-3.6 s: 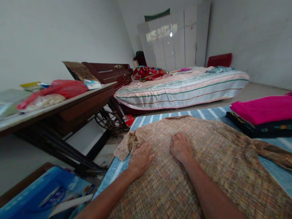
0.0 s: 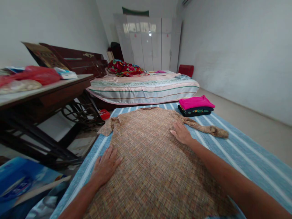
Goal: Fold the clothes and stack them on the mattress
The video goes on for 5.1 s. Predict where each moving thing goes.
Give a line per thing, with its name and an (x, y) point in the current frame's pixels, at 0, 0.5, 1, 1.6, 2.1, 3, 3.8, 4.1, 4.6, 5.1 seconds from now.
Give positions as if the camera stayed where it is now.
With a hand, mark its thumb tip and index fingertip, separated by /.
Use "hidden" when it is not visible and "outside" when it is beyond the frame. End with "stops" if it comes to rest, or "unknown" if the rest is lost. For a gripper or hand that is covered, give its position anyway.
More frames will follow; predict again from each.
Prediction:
right hand: (172, 131)/(174, 124) (179, 142)/(180, 133) (185, 154)/(184, 142) (193, 165)/(189, 150) (197, 168)/(193, 153) (192, 176)/(188, 160) (189, 142)/(192, 143) (195, 157)/(201, 161) (197, 161)/(199, 164) (197, 158)/(200, 159)

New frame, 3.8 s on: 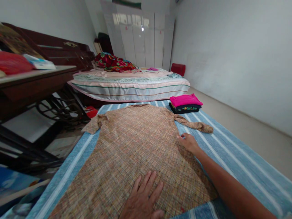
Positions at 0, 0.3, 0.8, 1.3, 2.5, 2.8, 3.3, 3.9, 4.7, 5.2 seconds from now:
brown plaid long-sleeved shirt: (138, 152) (138, 154) (139, 149) (137, 147) (142, 140) (141, 140) (143, 140) (142, 133) (140, 130) (135, 131)
left hand: (160, 215)/(163, 185) (163, 193)/(162, 174) (170, 182)/(168, 160) (170, 183)/(168, 162) (151, 115)/(148, 112) (152, 115)/(150, 112) (152, 115)/(150, 112) (151, 113)/(150, 110) (166, 108)/(165, 111) (160, 105)/(164, 110)
right hand: (179, 138)/(181, 140) (183, 152)/(189, 155) (185, 156)/(186, 158) (185, 153)/(187, 154) (156, 108)/(159, 108) (158, 108)/(159, 108) (153, 110)/(152, 110) (184, 123)/(185, 120) (182, 106)/(181, 106) (167, 106)/(167, 108)

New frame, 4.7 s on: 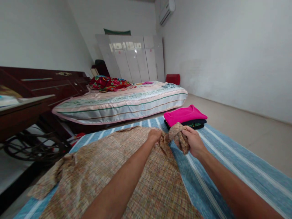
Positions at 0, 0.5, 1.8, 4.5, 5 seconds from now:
brown plaid long-sleeved shirt: (128, 170) (122, 171) (123, 179) outside outside
left hand: (162, 131)/(161, 136) (153, 127)/(159, 135) (159, 136)/(157, 134) unknown
right hand: (180, 131)/(180, 131) (161, 130)/(162, 133) (158, 130)/(158, 127) unknown

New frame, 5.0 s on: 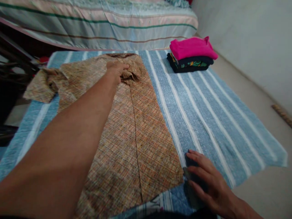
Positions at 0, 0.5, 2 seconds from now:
brown plaid long-sleeved shirt: (119, 133) (118, 131) (109, 137)
right hand: (193, 181)/(188, 169) (190, 174)/(183, 167) (190, 181)/(184, 181)

